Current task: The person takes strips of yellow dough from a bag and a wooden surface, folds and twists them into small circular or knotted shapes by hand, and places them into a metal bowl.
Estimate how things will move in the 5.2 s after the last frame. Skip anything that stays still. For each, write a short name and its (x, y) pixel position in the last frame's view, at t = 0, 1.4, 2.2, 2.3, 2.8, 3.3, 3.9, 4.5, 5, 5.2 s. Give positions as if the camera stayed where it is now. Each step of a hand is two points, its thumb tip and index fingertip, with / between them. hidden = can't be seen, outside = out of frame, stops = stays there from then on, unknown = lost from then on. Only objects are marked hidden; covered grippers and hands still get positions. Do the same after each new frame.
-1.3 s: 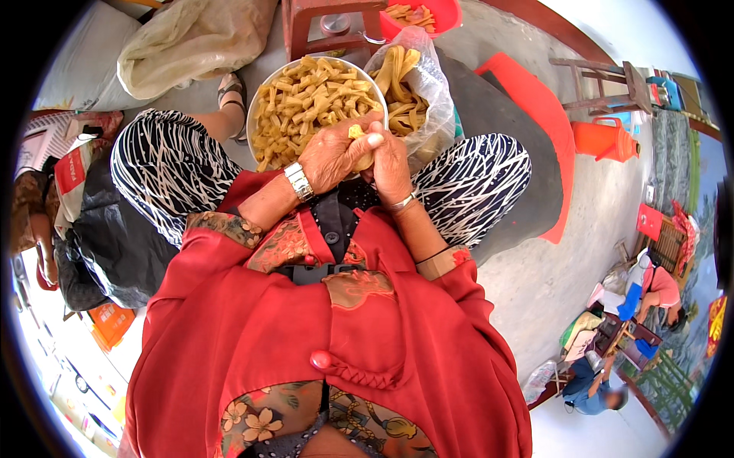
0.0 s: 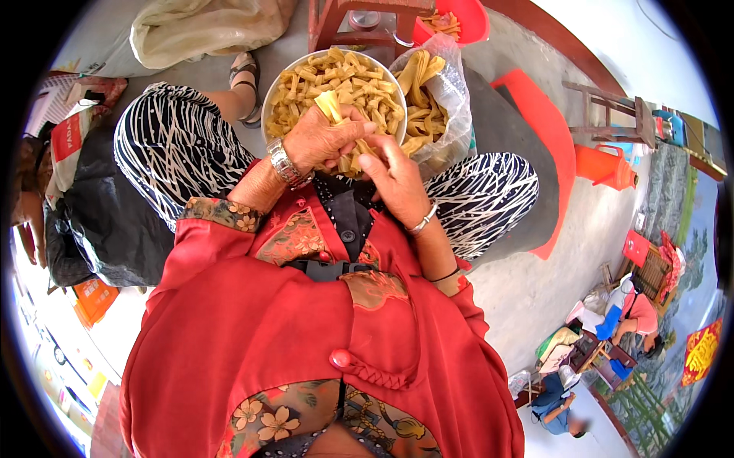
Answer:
long yellow dough strip: (347, 132) (221, 113) (371, 60) (388, 42) outside (446, 36) (359, 114) (332, 157) (337, 162) (345, 161)
left hand: (368, 119)/(363, 131) (54, 107)/(77, 85) (356, 21)/(362, 21) outside outside (319, 70)/(319, 53) (355, 88)/(379, 114) (339, 135)/(327, 127) (337, 132)/(333, 139) (345, 144)/(354, 130)
right hand: (368, 155)/(371, 151) (371, 161)/(391, 170) (404, 88)/(389, 112) (422, 60)/(411, 84) outside (453, 41)/(445, 56) (319, 173)/(322, 175) (344, 122)/(344, 149) (337, 160)/(346, 147) (351, 158)/(358, 149)

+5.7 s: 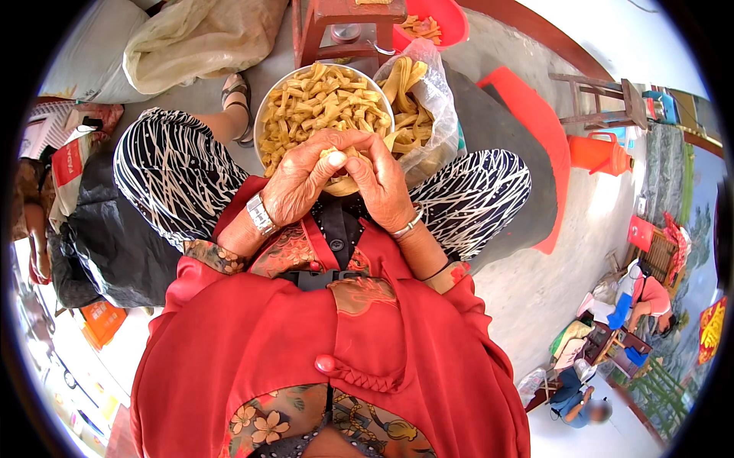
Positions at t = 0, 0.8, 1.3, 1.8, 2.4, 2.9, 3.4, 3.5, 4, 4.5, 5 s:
long yellow dough strip: (337, 174) (339, 174) (348, 142) (324, 129) outside outside (423, 48) (415, 58) (358, 168) (353, 186) (251, 170)
small yellow dough knot: hidden hidden hidden hidden hidden outside (303, 109) (298, 118) hidden hidden hidden
left hand: (348, 157)/(362, 135) (324, 127)/(369, 154) (305, 102)/(341, 114) (319, 113)/(320, 118) outside outside (309, 120)/(290, 111) (308, 125)/(289, 118) (376, 136)/(389, 163) (344, 179)/(344, 193) (220, 154)/(241, 120)
right hand: (349, 156)/(345, 148) (386, 143)/(363, 150) (386, 165)/(392, 171) (331, 138)/(329, 137) (400, 8)/(403, 31) outside (427, 57)/(407, 71) (414, 70)/(396, 81) (287, 219)/(295, 212) (240, 302)/(242, 282) (275, 176)/(270, 166)

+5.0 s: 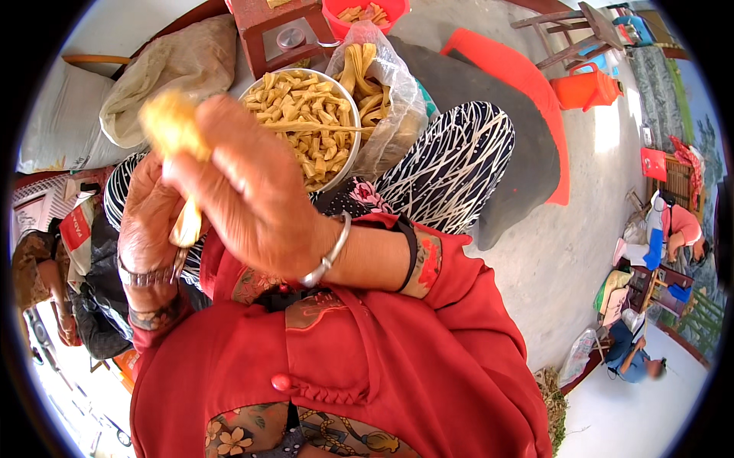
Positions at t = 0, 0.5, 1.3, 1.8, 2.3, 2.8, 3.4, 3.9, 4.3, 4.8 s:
long yellow dough strip: (187, 172) (242, 174) (266, 156) (274, 159) (284, 164) (297, 146) (252, 134) outside outside (328, 37)
small yellow dough knot: hidden hidden hidden hidden hidden hidden hidden hidden outside (263, 114)
left hand: (170, 170)/(185, 138) (240, 158)/(229, 140) (253, 136)/(269, 111) (263, 132)/(284, 125) (244, 129)/(295, 140) (262, 120)/(297, 136) (220, 122)/(226, 120) outside outside (271, 119)/(254, 107)
right hand: (180, 160)/(182, 155) (235, 156)/(245, 149) (292, 114)/(274, 158) (290, 115)/(281, 120) (349, 130)/(337, 128) (336, 150)/(344, 147) (275, 138)/(296, 154) outside outside (335, 49)/(336, 65)

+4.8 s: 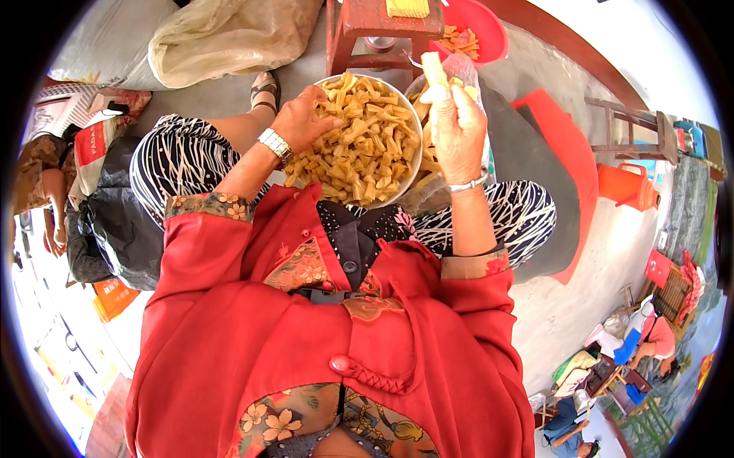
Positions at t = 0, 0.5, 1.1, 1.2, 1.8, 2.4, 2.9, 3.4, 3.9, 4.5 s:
long yellow dough strip: (435, 72) (348, 174) (329, 204) (336, 201) (369, 181) (376, 176) (371, 179) (375, 168) (366, 174) (363, 146)
left hand: (336, 119)/(322, 97) (373, 152)/(391, 172) (343, 180)/(358, 189) (340, 186)/(355, 194) (370, 165)/(367, 161) (391, 170)/(402, 151) (377, 149)/(402, 168) (359, 133)/(378, 155) (356, 157)/(359, 160) (326, 116)/(329, 121)
right hand: (438, 90)/(429, 104) (283, 231)/(294, 222) (329, 201)/(324, 209) (346, 189)/(340, 198) (384, 159)/(378, 181) (397, 163)/(379, 163) (412, 167)/(405, 164) (394, 185)/(401, 181) (384, 187)/(394, 187) (396, 170)/(404, 170)

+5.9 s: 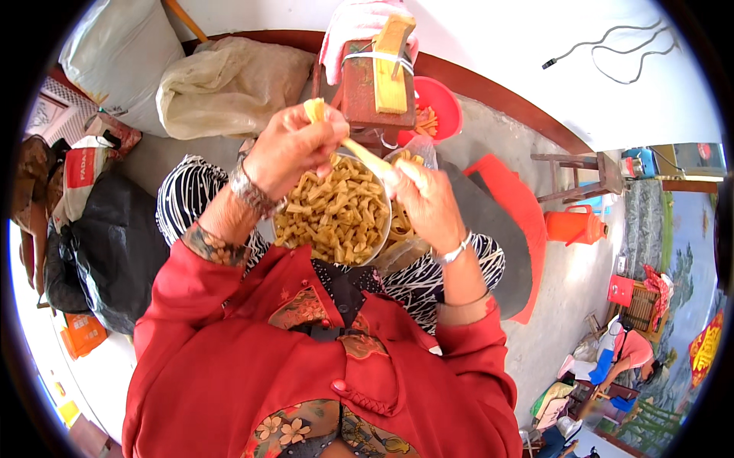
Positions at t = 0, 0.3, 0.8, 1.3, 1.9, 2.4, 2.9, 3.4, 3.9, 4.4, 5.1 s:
long yellow dough strip: (365, 156) (412, 65) (431, 108) (377, 139) (378, 171) (394, 166) (406, 153) (395, 147) (385, 134) (390, 109) (411, 110)
left hand: (342, 128)/(340, 131) (396, 45)/(388, 52) (359, 108)/(342, 116) (365, 184)/(353, 192) (385, 167)/(388, 171) (400, 154)/(398, 141) (417, 159)/(430, 133) (392, 106)/(416, 136) (387, 103)/(393, 131) (372, 80)/(368, 85) (377, 209)/(358, 197)
right hand: (389, 170)/(396, 191) (435, 79)/(439, 90) (432, 117)/(430, 127) (384, 154)/(383, 163) (411, 137)/(399, 147) (407, 137)/(402, 160) (424, 135)/(407, 144) (429, 136)/(414, 137) (410, 150)/(414, 153) (411, 125)/(413, 139) (424, 112)/(421, 117)

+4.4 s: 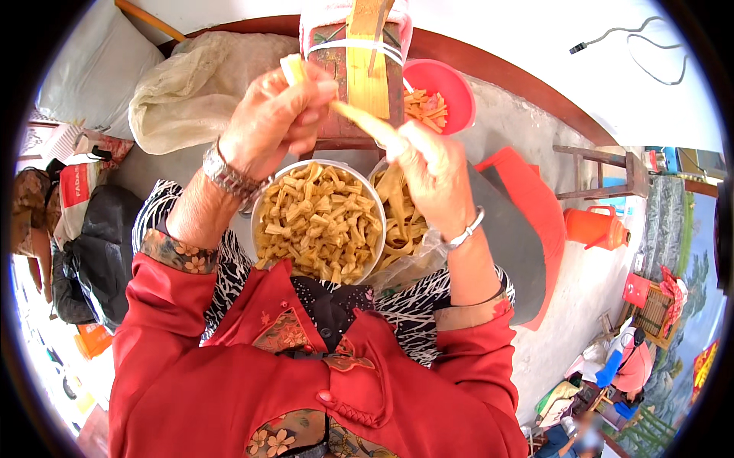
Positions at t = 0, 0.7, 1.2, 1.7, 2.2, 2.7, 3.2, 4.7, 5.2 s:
long yellow dough strip: (361, 119) (397, 113) (334, 167) (358, 192) (360, 190) (361, 191) (358, 185) (347, 159) (374, 77)
left hand: (329, 82)/(327, 90) (358, 237)/(338, 221) (374, 195)/(366, 219) (359, 173)/(373, 158) (352, 162)/(360, 154) (359, 152)/(385, 133) (369, 148)/(388, 142) (337, 129)/(349, 150) (346, 49)/(355, 59)
right hand: (392, 140)/(398, 154) (413, 116)/(413, 121) (355, 178)/(360, 184) (396, 160)/(382, 163) (377, 155)/(358, 168) (388, 156)/(357, 147) (378, 154)/(358, 153) (368, 180)/(381, 188) (395, 95)/(413, 110)

